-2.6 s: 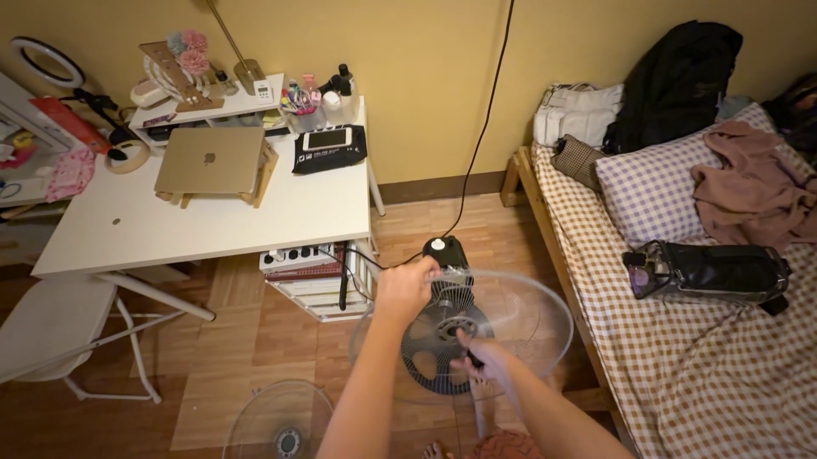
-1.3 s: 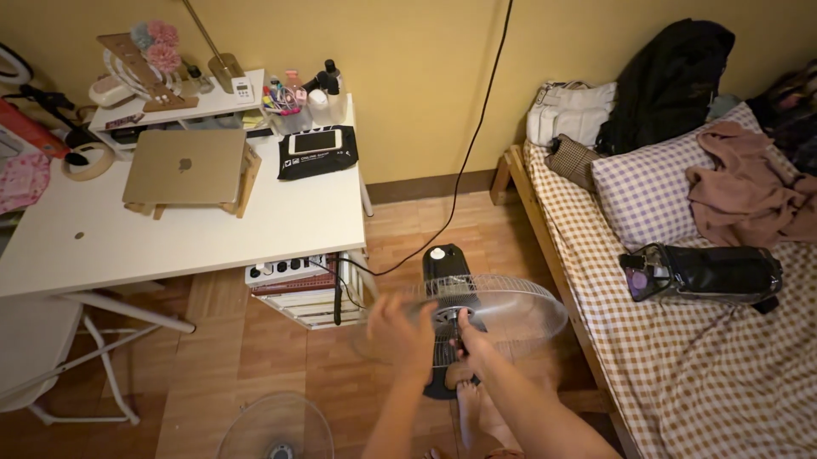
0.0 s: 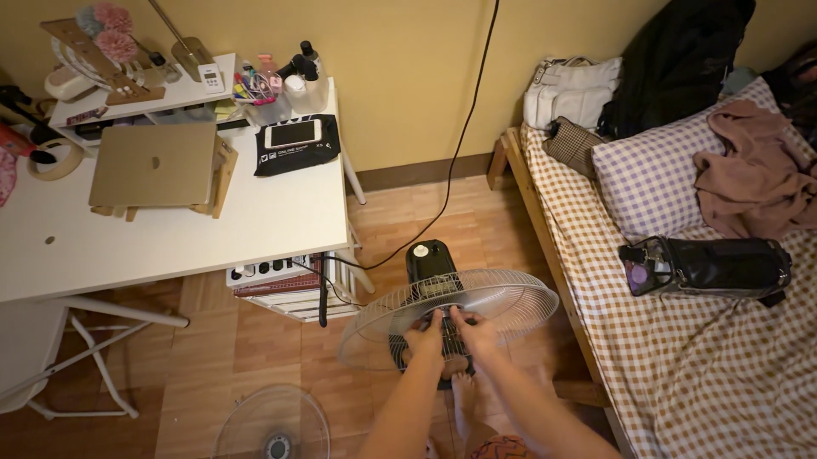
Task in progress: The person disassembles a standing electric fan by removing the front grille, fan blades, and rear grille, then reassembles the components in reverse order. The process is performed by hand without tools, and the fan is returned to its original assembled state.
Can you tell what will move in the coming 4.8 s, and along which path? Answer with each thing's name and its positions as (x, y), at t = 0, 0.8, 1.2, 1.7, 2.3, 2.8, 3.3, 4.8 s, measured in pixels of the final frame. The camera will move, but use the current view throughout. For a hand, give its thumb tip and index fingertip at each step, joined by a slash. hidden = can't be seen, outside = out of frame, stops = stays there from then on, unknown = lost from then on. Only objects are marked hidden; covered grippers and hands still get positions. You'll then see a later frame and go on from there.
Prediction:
black plastic lock nut: hidden (454, 343) (451, 340) (451, 320) (446, 324) (446, 322) stops
left hand: (440, 313)/(423, 318) (439, 312)/(444, 321) (441, 314)/(442, 324) (438, 315)/(441, 319) (438, 314)/(434, 326) stops
right hand: (453, 310)/(457, 320) (459, 336)/(452, 328) (439, 341)/(452, 331) (437, 323)/(461, 316) (430, 327)/(452, 318) (435, 324)/(457, 320) (435, 327)/(453, 313) (459, 325)/(462, 326)

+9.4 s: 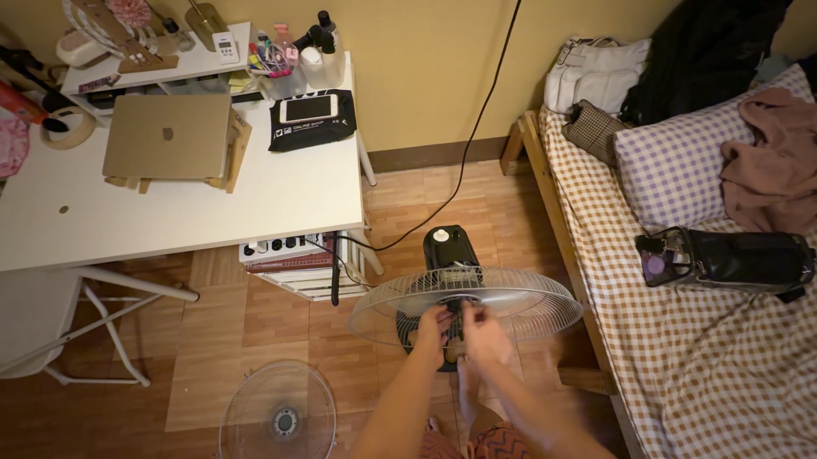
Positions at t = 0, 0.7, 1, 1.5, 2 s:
right hand: (470, 306)/(478, 317) (471, 308)/(478, 318) (467, 309)/(464, 316) (451, 300)/(474, 310) (468, 299)/(468, 310)

